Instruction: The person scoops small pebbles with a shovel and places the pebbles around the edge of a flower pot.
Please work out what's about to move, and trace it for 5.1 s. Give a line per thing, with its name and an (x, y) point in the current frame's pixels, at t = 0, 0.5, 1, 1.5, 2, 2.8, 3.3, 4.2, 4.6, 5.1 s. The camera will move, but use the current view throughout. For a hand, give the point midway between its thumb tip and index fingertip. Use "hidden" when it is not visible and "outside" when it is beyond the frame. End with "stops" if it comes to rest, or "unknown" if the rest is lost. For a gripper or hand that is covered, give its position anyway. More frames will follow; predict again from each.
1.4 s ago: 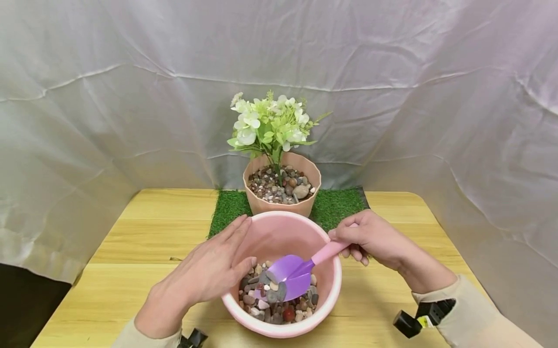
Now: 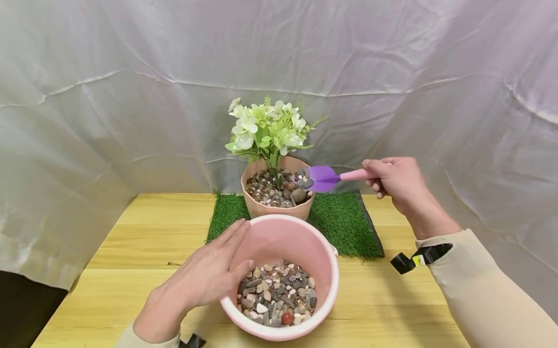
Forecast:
purple shovel with pink handle: (334, 179) (331, 181) (331, 182) (328, 181) (331, 175) (312, 207) (301, 255) (279, 259) (274, 271) (280, 284)
right hand: (362, 167) (357, 171) (358, 173) (353, 173) (355, 169) (346, 194) (316, 245) (287, 251) (287, 265) (292, 272)

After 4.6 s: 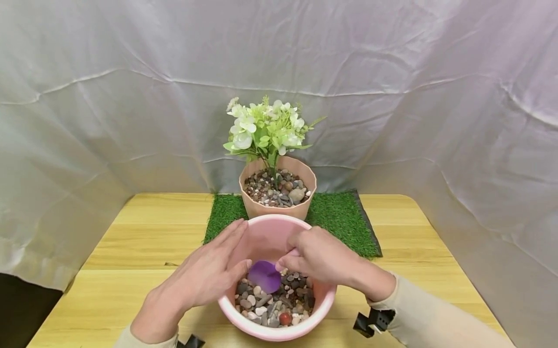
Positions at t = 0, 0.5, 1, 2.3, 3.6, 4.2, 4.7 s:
purple shovel with pink handle: (273, 272) (279, 284) (277, 285) (290, 276) (325, 217) (337, 175) (342, 173)
scoopful of small pebbles: hidden hidden (258, 305) (254, 297) (289, 222) (310, 177) (315, 176)
right hand: (286, 266) (291, 272) (291, 273) (317, 253) (358, 199) (364, 165) (367, 164)

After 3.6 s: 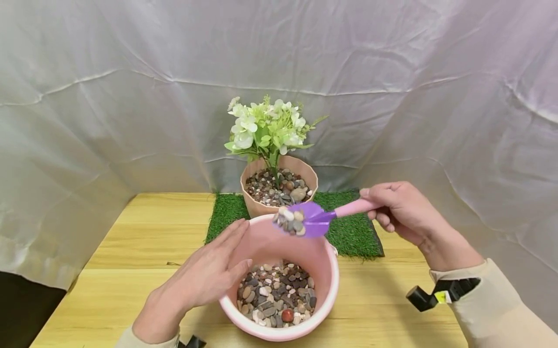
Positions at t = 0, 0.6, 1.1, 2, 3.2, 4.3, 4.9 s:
purple shovel with pink handle: (326, 217) (339, 175) (343, 173) (345, 168) (327, 173) (303, 257) (297, 268)
scoopful of small pebbles: (290, 221) (311, 177) (316, 175) (318, 177) hidden hidden hidden
right hand: (360, 199) (366, 164) (369, 163) (368, 160) (359, 166) (311, 249) (301, 259)

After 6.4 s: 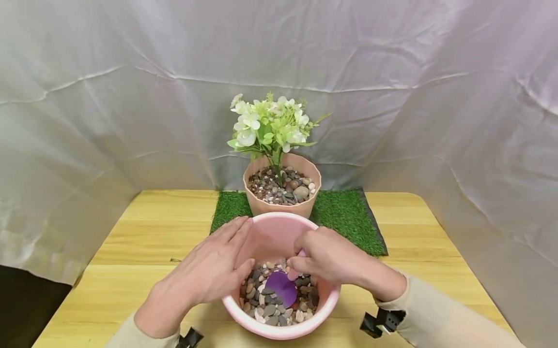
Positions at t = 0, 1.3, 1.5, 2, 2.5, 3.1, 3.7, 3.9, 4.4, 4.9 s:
purple shovel with pink handle: (287, 281) (286, 286) (285, 287) (284, 285) (289, 283) (293, 282) (297, 277) (300, 274) (308, 268) (324, 227)
scoopful of small pebbles: hidden (268, 307) (267, 309) (265, 309) (263, 309) (264, 308) (263, 304) (265, 300) (274, 287) (288, 236)
right hand: (295, 267) (296, 265) (296, 265) (297, 263) (306, 262) (315, 257) (324, 252) (327, 249) (338, 242) (355, 206)

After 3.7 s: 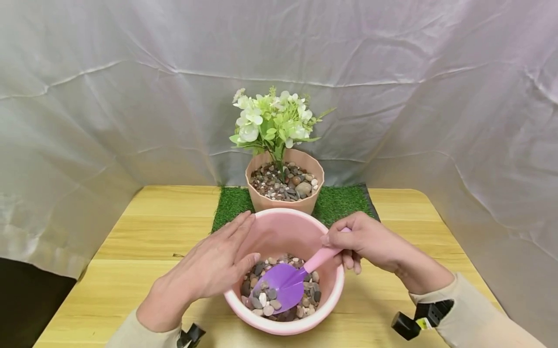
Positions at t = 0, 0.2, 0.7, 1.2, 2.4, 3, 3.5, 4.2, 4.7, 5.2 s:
purple shovel with pink handle: (300, 274) (302, 271) (311, 265) (327, 223) (334, 174) (338, 169) (338, 168) (324, 189) (296, 251) (289, 253)
scoopful of small pebbles: (266, 301) (267, 296) (276, 283) (291, 232) (303, 179) (307, 178) hidden hidden hidden hidden
right hand: (327, 249) (330, 246) (341, 239) (359, 203) (358, 164) (363, 161) (362, 161) (360, 176) (313, 234) (300, 243)

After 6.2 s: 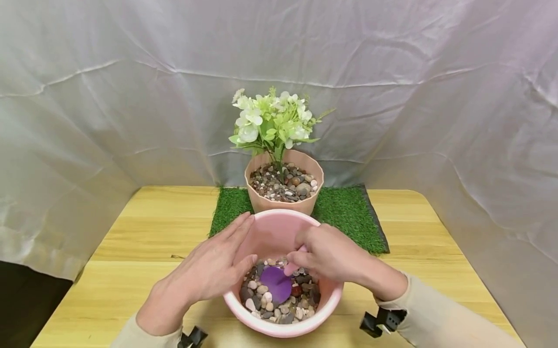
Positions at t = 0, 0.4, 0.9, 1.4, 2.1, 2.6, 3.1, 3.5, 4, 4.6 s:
purple shovel with pink handle: (283, 276) (284, 280) (283, 280) (285, 277) (292, 269) (305, 262) (322, 229) (338, 177) (333, 171) (333, 170)
scoopful of small pebbles: hidden (264, 303) (262, 305) (260, 303) (258, 295) (270, 283) (285, 241) (306, 179) (303, 171) (304, 168)
right hand: (292, 261) (296, 260) (300, 258) (307, 254) (317, 243) (333, 235) (355, 206) (368, 166) (358, 156) (357, 154)

